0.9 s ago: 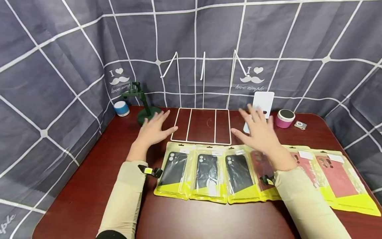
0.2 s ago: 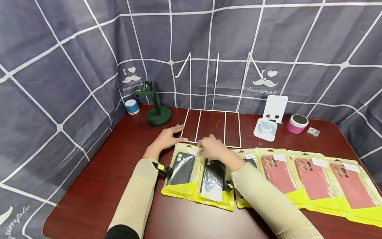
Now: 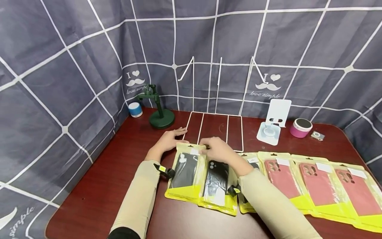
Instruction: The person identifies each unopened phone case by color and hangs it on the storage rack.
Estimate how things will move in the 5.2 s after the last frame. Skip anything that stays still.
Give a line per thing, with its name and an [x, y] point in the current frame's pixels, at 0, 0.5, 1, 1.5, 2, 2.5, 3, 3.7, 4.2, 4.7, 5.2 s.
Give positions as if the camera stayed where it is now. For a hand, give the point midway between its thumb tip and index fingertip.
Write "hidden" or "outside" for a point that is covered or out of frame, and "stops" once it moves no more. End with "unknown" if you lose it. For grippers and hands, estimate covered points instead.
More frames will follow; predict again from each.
black phone case in yellow pouch: [186, 173] [204, 130] [228, 117] [224, 110] [222, 110] [223, 102] [219, 93] stops
right hand: [202, 150] [220, 117] [243, 92] [239, 85] [236, 85] [236, 81] [234, 74] [236, 82] [235, 116] [228, 157] [230, 161]

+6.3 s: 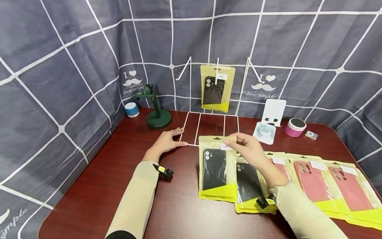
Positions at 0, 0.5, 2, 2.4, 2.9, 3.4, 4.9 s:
black phone case in yellow pouch: [217, 168] [219, 137] [217, 99] [216, 94] stops
right hand: [227, 142] [230, 118] [227, 79] [227, 76] [228, 76] [233, 81] [251, 158]

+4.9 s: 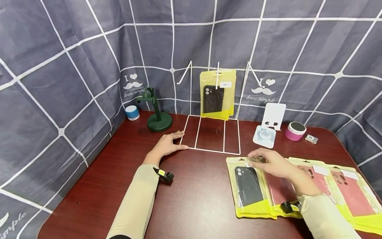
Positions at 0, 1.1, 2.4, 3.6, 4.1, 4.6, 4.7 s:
black phone case in yellow pouch: [249, 187] [249, 190] [239, 159] [215, 109] [216, 103] stops
right hand: [251, 161] [254, 165] [255, 137] [232, 89] [233, 85] stops

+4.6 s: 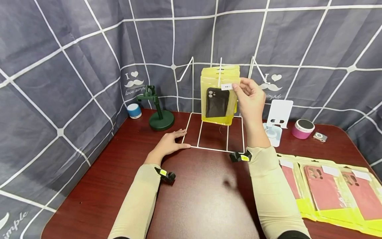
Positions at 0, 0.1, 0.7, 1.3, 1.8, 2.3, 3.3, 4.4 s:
pink phone case in yellow pouch: [289, 183] [289, 183] [289, 183] [289, 183] [289, 183] [289, 183] [289, 182] [288, 147]
right hand: [236, 81] [237, 82] [234, 91] [247, 112] [274, 142] [293, 158] [294, 154] [302, 125]

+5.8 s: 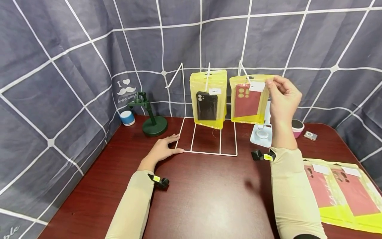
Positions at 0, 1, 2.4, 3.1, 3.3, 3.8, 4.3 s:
right hand: [271, 78] [268, 78] [285, 85] [299, 136] [312, 154] [318, 166] [317, 169]

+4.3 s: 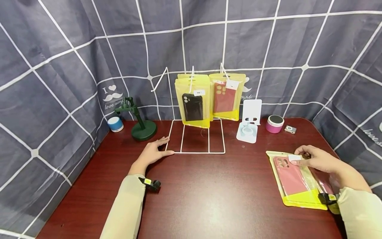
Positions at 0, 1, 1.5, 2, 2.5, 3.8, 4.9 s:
pink phone case in yellow pouch: [292, 178] [289, 182] [286, 177] [284, 173] [272, 155] [232, 111] [226, 100]
right hand: [297, 159] [294, 158] [294, 150] [293, 147] [292, 133] [252, 88] [245, 83]

